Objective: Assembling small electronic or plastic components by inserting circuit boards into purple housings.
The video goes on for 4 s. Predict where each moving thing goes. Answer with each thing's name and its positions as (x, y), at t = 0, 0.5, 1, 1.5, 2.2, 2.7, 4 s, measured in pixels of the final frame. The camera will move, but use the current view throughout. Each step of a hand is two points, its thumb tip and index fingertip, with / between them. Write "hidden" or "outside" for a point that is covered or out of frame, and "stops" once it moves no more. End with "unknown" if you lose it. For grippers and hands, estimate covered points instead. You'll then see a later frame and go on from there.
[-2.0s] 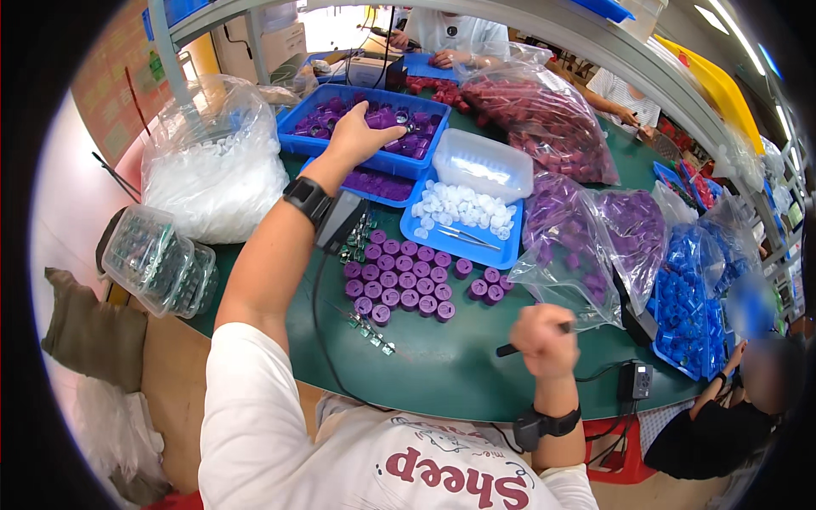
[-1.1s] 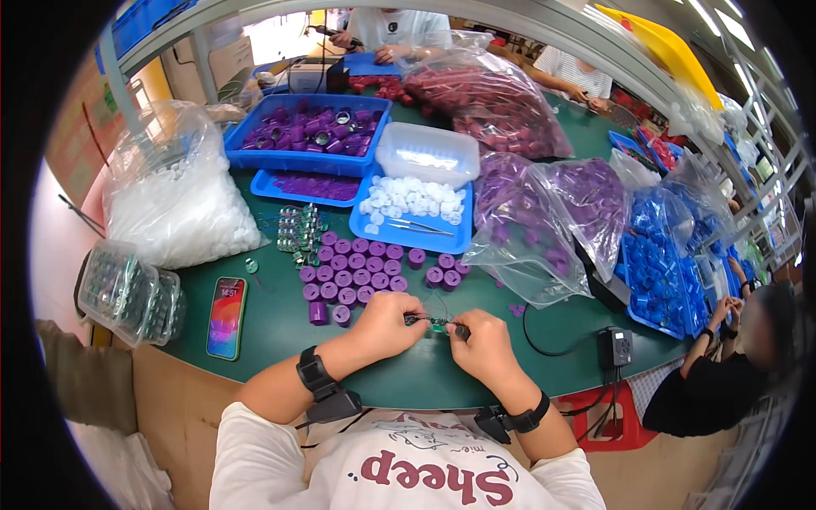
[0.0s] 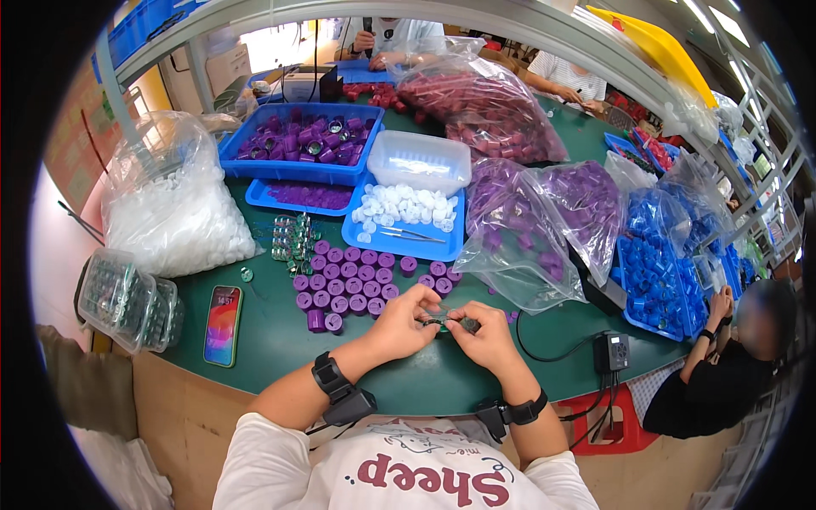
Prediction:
black rod tool: (469, 325) (466, 328) (488, 314) (507, 314) (479, 315) (501, 311) (481, 333)
round green circuit board: hidden hidden (471, 329) (471, 329) (471, 329) (471, 329) (444, 308)
round green circuit board: hidden hidden hidden (469, 315) (478, 305) (485, 298) (485, 298)
white plastic disc: hidden hidden hidden hidden (408, 271) (415, 296) (422, 307)
left hand: (437, 322)/(438, 306) (436, 321)/(429, 318) (402, 271)/(400, 267) (367, 227)/(365, 220) (409, 270)/(410, 266) (418, 298)/(419, 288) (425, 311)/(427, 306)
right hand: (450, 325)/(453, 317) (453, 324)/(458, 323) (471, 317)/(473, 318) (478, 314)/(478, 316) (476, 320)/(479, 315) (491, 315)/(491, 306) (454, 318)/(456, 314)

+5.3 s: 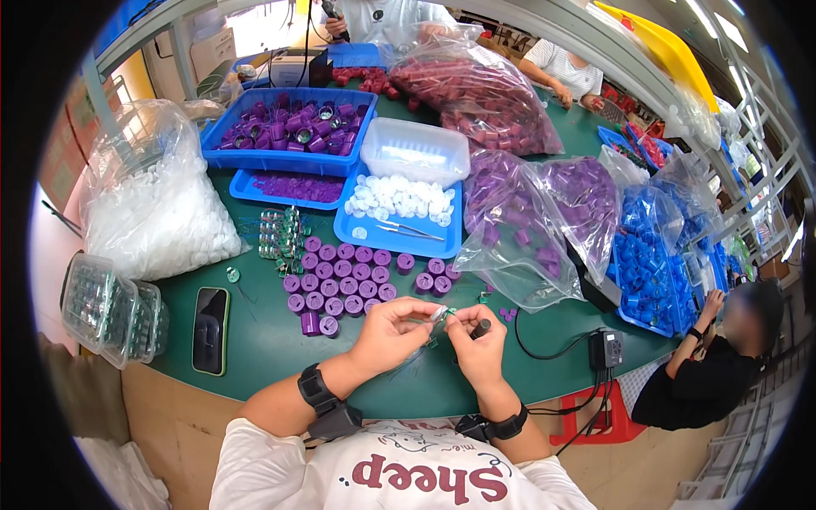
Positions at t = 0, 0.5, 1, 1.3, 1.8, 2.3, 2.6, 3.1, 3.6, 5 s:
black rod tool: (478, 330) (476, 345) (499, 354) (506, 353) (495, 354) (495, 359) (498, 363) (502, 370) (502, 372) (488, 355)
round green circuit board: (450, 312) (450, 318) (499, 328) (502, 324) (481, 332) hidden hidden hidden hidden hidden
white plastic disc: (439, 314) (445, 317) (488, 325) (487, 319) hidden hidden hidden hidden hidden hidden
purple cylindrical housing: (423, 282) (423, 282) (423, 282) (420, 283) (454, 327) (472, 345) (490, 350) (497, 356) (485, 344) (451, 357)
left hand: (431, 326)/(439, 310) (434, 331)/(443, 316) (421, 303)/(432, 278) (424, 292)/(415, 276) (440, 340)/(457, 313) (471, 353)/(482, 329) (487, 359)/(497, 338) (490, 367)/(497, 349) (484, 353)/(488, 335) (452, 369)/(457, 349)
right hand: (449, 318)/(452, 320) (459, 327)/(460, 309) (504, 331)/(499, 329) (502, 330)/(500, 324) (480, 334)/(475, 332) (487, 336)/(474, 333) (506, 337)/(493, 346) (513, 348)/(500, 349) (506, 339)/(488, 347) (516, 342)/(495, 368)

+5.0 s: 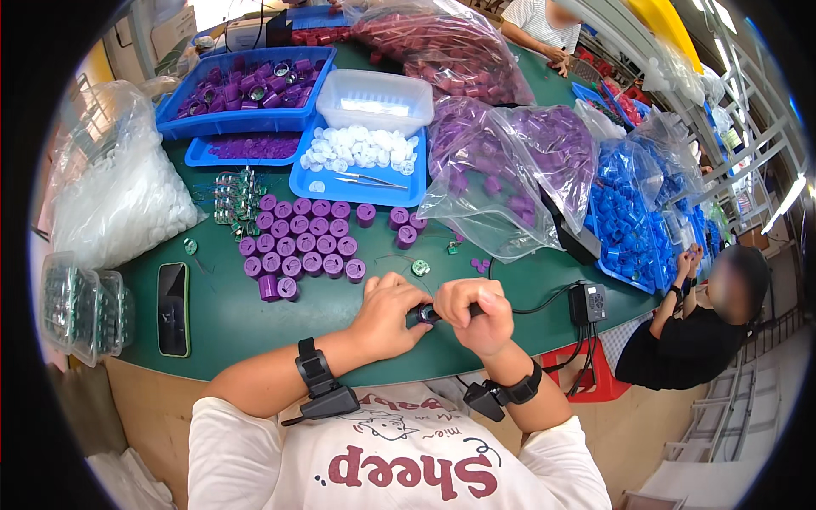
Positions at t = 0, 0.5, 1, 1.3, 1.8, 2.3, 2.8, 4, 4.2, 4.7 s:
black rod tool: (459, 310) (423, 315) (439, 305) (419, 310) (447, 304) (442, 303) (420, 310) (439, 338) (476, 288) (414, 299)
purple cylindrical housing: (422, 315) (416, 321) (422, 317) (416, 316) (421, 313) (422, 313) (416, 310) (435, 286) (359, 182) hidden
left hand: (423, 329)/(427, 306) (427, 329)/(426, 312) (428, 326)/(424, 312) (429, 323)/(428, 306) (428, 326)/(424, 308) (428, 326)/(423, 309) (427, 322)/(425, 302) (440, 300)/(435, 276) (368, 193)/(356, 167) (277, 106)/(266, 76)
right hand: (490, 294)/(469, 325) (433, 322)/(449, 326) (460, 281)/(463, 311) (439, 309)/(450, 325) (471, 285)/(464, 315) (462, 272)/(460, 308) (443, 313)/(447, 326) (473, 273)/(453, 303) (456, 266)/(432, 240) (404, 305)/(407, 290)

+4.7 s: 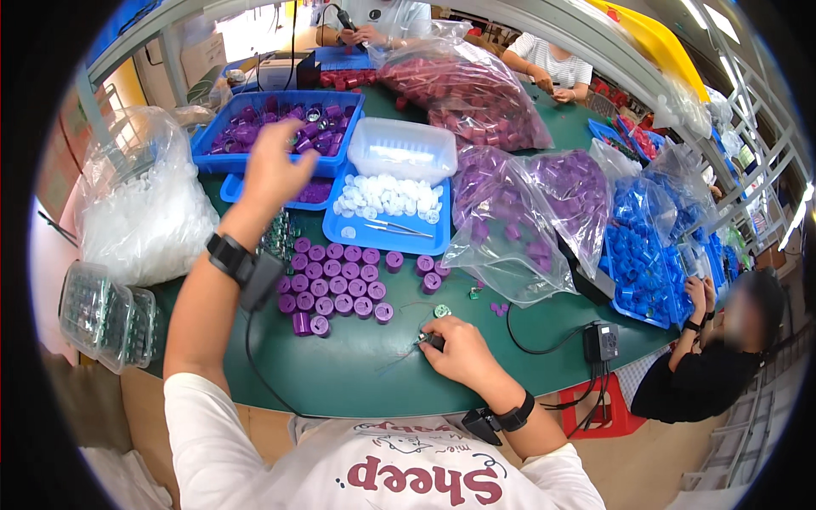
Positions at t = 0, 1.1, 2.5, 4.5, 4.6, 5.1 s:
black rod tool: (435, 340) (490, 329) (473, 341) (492, 351) stops
round green circuit board: (422, 337) (462, 316) (442, 318) (479, 329) (474, 330) hidden
white plastic disc: hidden (416, 277) (439, 316) (472, 328) (468, 328) hidden
purple cylindrical housing: (394, 261) (394, 261) (394, 261) (432, 293) (438, 302) (448, 337)
left hand: (307, 154)/(297, 125) (414, 276)/(414, 269) (428, 333)/(437, 318) (422, 304)/(432, 275) (431, 314)/(443, 283) (443, 352)/(457, 319)
right hand: (425, 346)/(428, 331) (463, 318)/(464, 311) (448, 324)/(452, 323) (487, 337)/(479, 335) (483, 336)/(475, 334) (469, 339)/(458, 338)

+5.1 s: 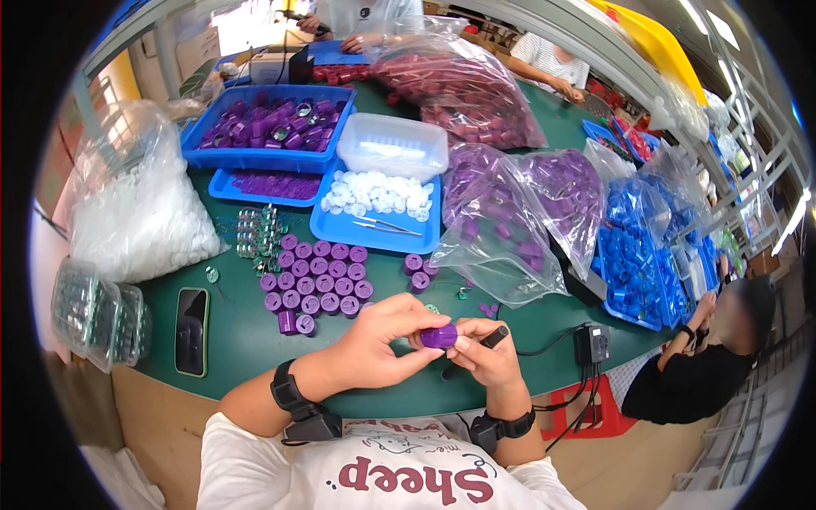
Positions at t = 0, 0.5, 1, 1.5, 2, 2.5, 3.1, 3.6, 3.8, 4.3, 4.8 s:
black rod tool: (478, 351) (490, 342) (488, 361) (489, 351) (491, 355) (472, 358) (426, 355) (451, 321) (441, 323) (488, 328) (482, 334)
round green circuit board: (432, 309) (432, 309) (432, 309) (432, 309) (432, 309) (432, 309) (432, 309) (433, 311) (429, 311) (449, 322) (457, 311)
purple cylindrical housing: (439, 337) (468, 356) (466, 365) (456, 347) (450, 348) (427, 354) (418, 360) (306, 170) hidden hidden hidden
left hand: (433, 352)/(448, 319) (461, 366)/(474, 348) (463, 368)/(464, 357) (457, 353)/(459, 339) (454, 361)/(458, 335) (424, 366)/(428, 346) (428, 367)/(426, 355) (316, 181)/(313, 159) (262, 132)/(253, 101) (369, 205)/(371, 199) (367, 197)/(364, 199)
right hand: (460, 340)/(449, 338) (489, 342)/(475, 345) (494, 350)/(475, 353) (485, 342)/(467, 346) (474, 346)/(457, 355) (521, 338)/(488, 371) (441, 332)/(446, 359) (447, 327)/(440, 310) (444, 326)/(436, 318) (452, 329)/(456, 328) (459, 319)/(464, 315)

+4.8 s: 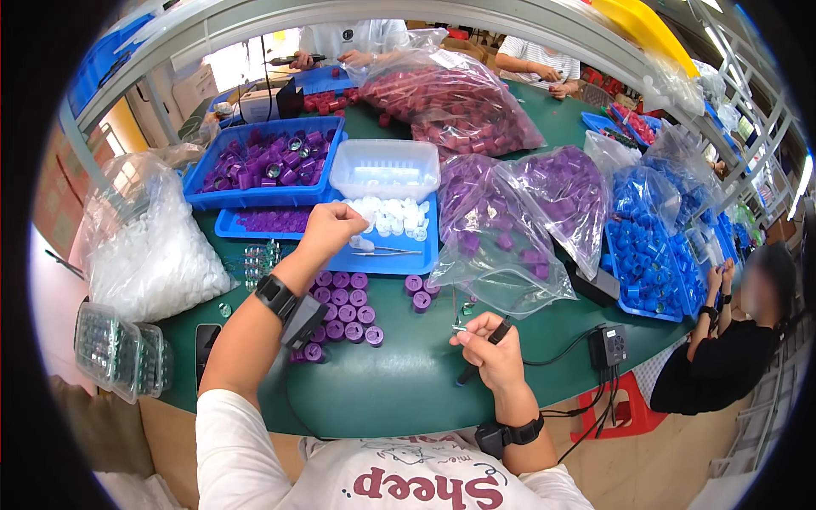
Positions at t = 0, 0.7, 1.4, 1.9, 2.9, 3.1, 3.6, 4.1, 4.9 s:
black rod tool: (486, 349) (464, 358) (466, 349) (464, 348) (478, 369) (479, 365) (478, 367) (475, 371) (498, 358)
round green circuit board: (459, 328) (436, 339) (434, 334) (430, 336) (458, 352) (454, 345) (448, 346) (450, 354) hidden
white plastic disc: hidden (414, 336) (410, 329) (422, 336) (455, 349) (450, 343) (444, 344) hidden hidden
purple cylindrical housing: (374, 335) hidden hidden hidden hidden (375, 336) (393, 344) (432, 355) (483, 379)
left hand: (363, 224)/(360, 227) (413, 346)/(405, 341) (415, 336)/(409, 327) (420, 345)/(420, 327) (390, 364)/(407, 338) (371, 351)/(375, 325) (391, 357)/(398, 337) (422, 369)/(430, 347) (470, 384)/(482, 357)
right hand: (461, 336)/(466, 331) (447, 342)/(447, 329) (444, 332)/(443, 332) (434, 335)/(437, 334) (471, 354)/(468, 350) (464, 352)/(464, 347) (461, 349)/(455, 345) (454, 357)/(449, 356) (499, 361)/(478, 366)

